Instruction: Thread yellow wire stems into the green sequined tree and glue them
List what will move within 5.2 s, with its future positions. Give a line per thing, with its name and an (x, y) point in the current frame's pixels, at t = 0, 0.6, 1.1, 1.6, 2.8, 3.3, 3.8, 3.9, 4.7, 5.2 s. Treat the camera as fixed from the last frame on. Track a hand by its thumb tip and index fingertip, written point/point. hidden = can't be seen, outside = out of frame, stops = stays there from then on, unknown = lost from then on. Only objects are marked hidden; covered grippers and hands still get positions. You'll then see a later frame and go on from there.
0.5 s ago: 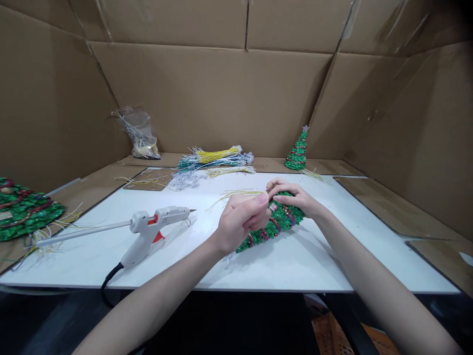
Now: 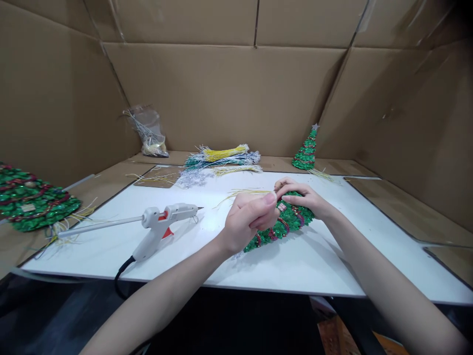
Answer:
green sequined tree with red garland: (282, 222) (282, 223) (283, 223) (281, 224) (288, 230) (282, 228) (281, 225) (281, 226) (287, 228) (284, 223)
left hand: (276, 195)/(249, 226) (273, 188)/(281, 215) (285, 182)/(279, 213) (300, 172)/(284, 200) (313, 196)/(299, 226) (304, 186)/(294, 219) (292, 183)/(283, 217) (290, 183)/(284, 216) (300, 198)/(288, 228) (287, 187)/(279, 215)

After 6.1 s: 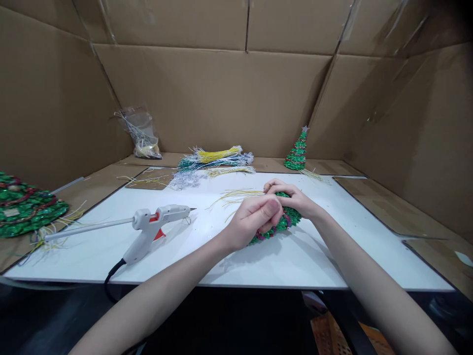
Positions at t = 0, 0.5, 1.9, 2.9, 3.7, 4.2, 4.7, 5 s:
green sequined tree with red garland: (279, 225) (270, 221) (279, 224) (268, 221) (276, 225) stops
left hand: (280, 201)/(272, 225) (260, 182)/(262, 215) (281, 201)/(272, 228) (252, 182)/(253, 213) (275, 198)/(269, 225) (273, 198)/(268, 224) (262, 192)/(261, 221) (265, 192)/(263, 221)

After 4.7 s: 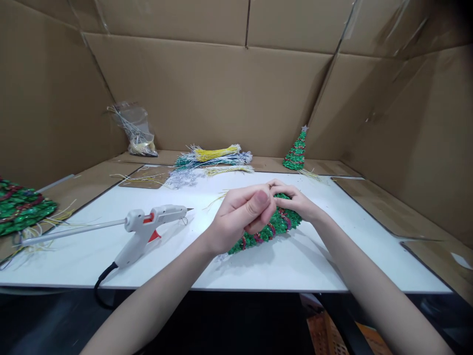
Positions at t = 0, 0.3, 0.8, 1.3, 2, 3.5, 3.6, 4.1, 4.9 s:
left hand: (266, 194)/(264, 224) (269, 194)/(265, 224) (268, 195)/(262, 226) (257, 205)/(255, 236) (243, 183)/(247, 216) (264, 202)/(258, 231) (265, 201)/(259, 230) (245, 188)/(250, 218) (247, 230)/(252, 229)

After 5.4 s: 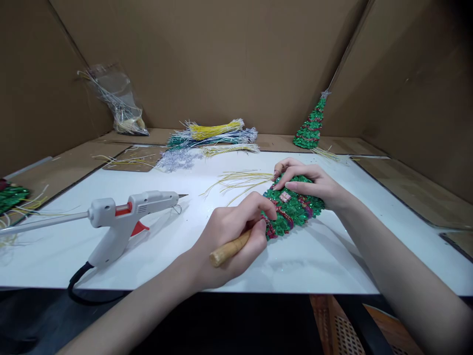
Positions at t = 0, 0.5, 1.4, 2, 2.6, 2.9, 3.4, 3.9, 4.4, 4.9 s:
green sequined tree with red garland: (285, 210) (290, 209) (286, 209) (295, 209) (300, 209) (288, 211) (287, 211) (284, 218) (284, 221) (298, 212)
wooden-handled awl: (234, 247) (247, 234) (237, 234) (256, 234) (264, 239) (240, 228) (239, 225) (252, 198) (267, 185) (265, 218)
left hand: (261, 225)/(272, 224) (269, 221)/(276, 221) (263, 219)/(272, 221) (272, 223)/(273, 238) (277, 222)/(282, 237) (263, 214)/(268, 236) (262, 214)/(270, 229) (270, 205)/(274, 218) (281, 203)/(279, 213) (278, 217)/(282, 230)

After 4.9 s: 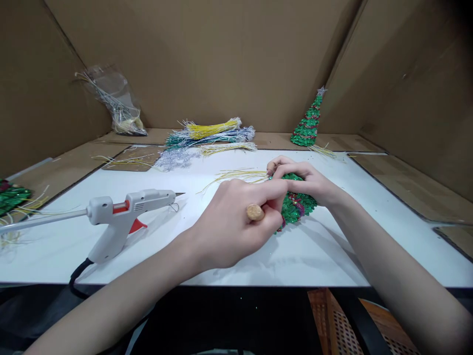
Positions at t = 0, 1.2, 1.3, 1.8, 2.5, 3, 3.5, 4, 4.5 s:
green sequined tree with red garland: (291, 207) (277, 207) stops
wooden-handled awl: (256, 213) (223, 260) (222, 265) (225, 263) (232, 248) (228, 261) (248, 288) (223, 249) (231, 264)
left hand: (269, 212)/(272, 224) (252, 235)/(262, 244) (250, 242)/(263, 250) (251, 240)/(262, 250) (253, 225)/(261, 238) (252, 235)/(262, 245) (263, 245)/(272, 264) (247, 227)/(251, 239) (253, 237)/(261, 252)

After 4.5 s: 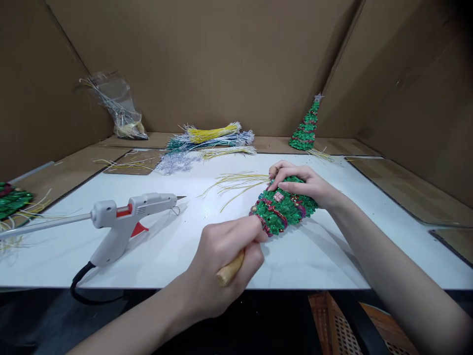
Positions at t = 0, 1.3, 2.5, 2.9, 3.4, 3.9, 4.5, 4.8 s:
green sequined tree with red garland: (279, 209) (276, 212) (294, 207) stops
wooden-handled awl: (233, 266) (206, 198) (263, 215) (268, 217) (263, 225) (261, 224) (265, 228) (265, 228)
left hand: (255, 239)/(263, 254) (236, 194)/(246, 200) (274, 214)/(277, 224) (276, 215)/(278, 225) (272, 219)/(282, 221) (271, 219)/(275, 226) (271, 219)/(274, 229) (272, 219)/(274, 230)

